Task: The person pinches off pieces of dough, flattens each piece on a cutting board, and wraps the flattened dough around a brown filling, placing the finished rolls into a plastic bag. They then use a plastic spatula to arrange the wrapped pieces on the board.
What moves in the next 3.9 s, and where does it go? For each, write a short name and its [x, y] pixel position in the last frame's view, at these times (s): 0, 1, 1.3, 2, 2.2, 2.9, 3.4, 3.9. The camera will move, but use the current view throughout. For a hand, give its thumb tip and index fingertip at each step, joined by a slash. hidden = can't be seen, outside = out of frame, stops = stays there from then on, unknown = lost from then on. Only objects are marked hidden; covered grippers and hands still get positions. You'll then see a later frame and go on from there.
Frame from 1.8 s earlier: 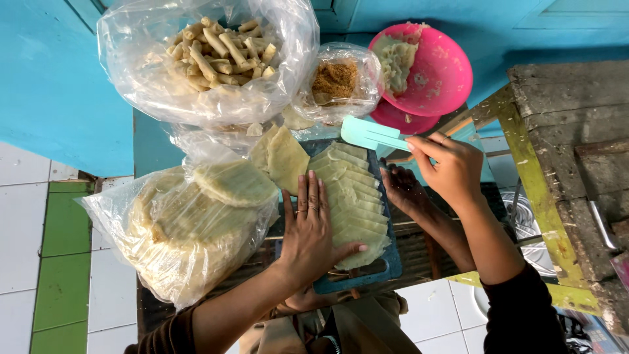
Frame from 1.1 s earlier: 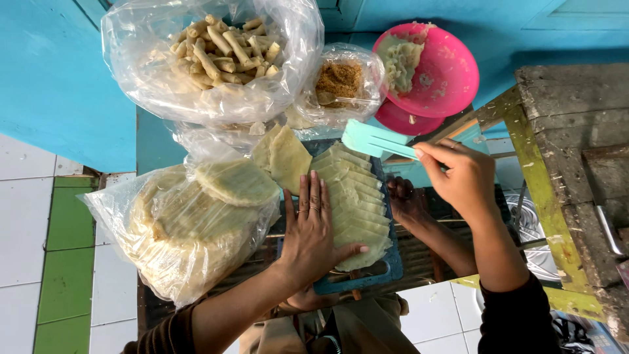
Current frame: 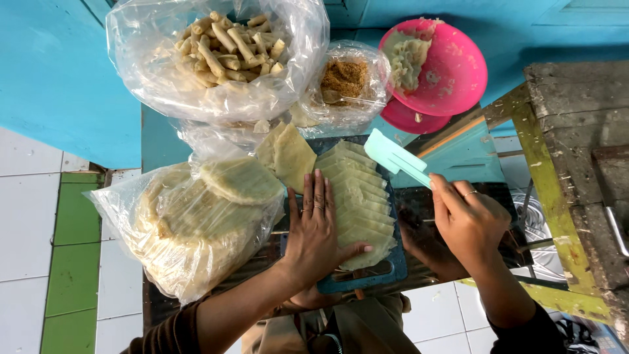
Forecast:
mint green plastic spatula: [401, 161] [391, 199] [396, 202] [404, 223] [414, 227] [478, 67] [468, 71] [468, 71]
left hand: [370, 249]/[324, 180] [372, 247]/[325, 178] [373, 248]/[326, 179] [371, 255]/[323, 180] [370, 255]/[324, 180] [352, 228]/[351, 208] [336, 243]/[330, 232] [342, 249]/[336, 240]
right hand: [434, 186]/[430, 176] [430, 206]/[427, 198] [436, 209]/[434, 201] [441, 233]/[439, 223] [455, 236]/[454, 225] [494, 89]/[490, 80] [413, 101]/[421, 89] [383, 82]/[388, 81]

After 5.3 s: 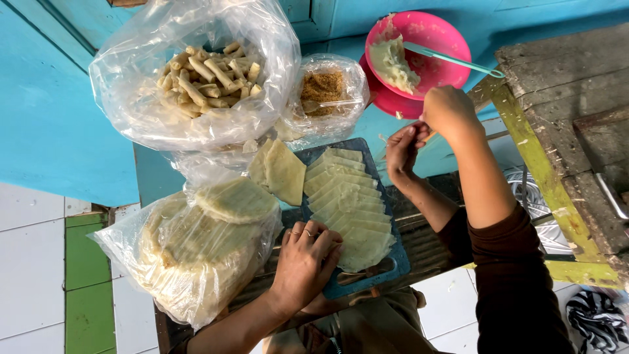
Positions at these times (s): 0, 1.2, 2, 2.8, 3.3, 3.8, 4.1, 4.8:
small clear plastic spoon: [331, 103] [331, 103] [331, 103] hidden hidden [366, 98] [350, 109] [355, 104]
left hand: [338, 250]/[337, 241] [333, 246]/[333, 237] [343, 243]/[344, 233] [345, 244]/[346, 232] [341, 242]/[341, 231] [347, 243]/[347, 235] [342, 246]/[343, 238] [340, 248]/[341, 240]
right hand: [423, 115]/[427, 113] [484, 52]/[476, 47] [331, 116]/[325, 83] [340, 130]/[350, 104] [317, 101]/[321, 96] [378, 85]/[370, 87] [367, 98]/[360, 101] [377, 114]/[370, 111]

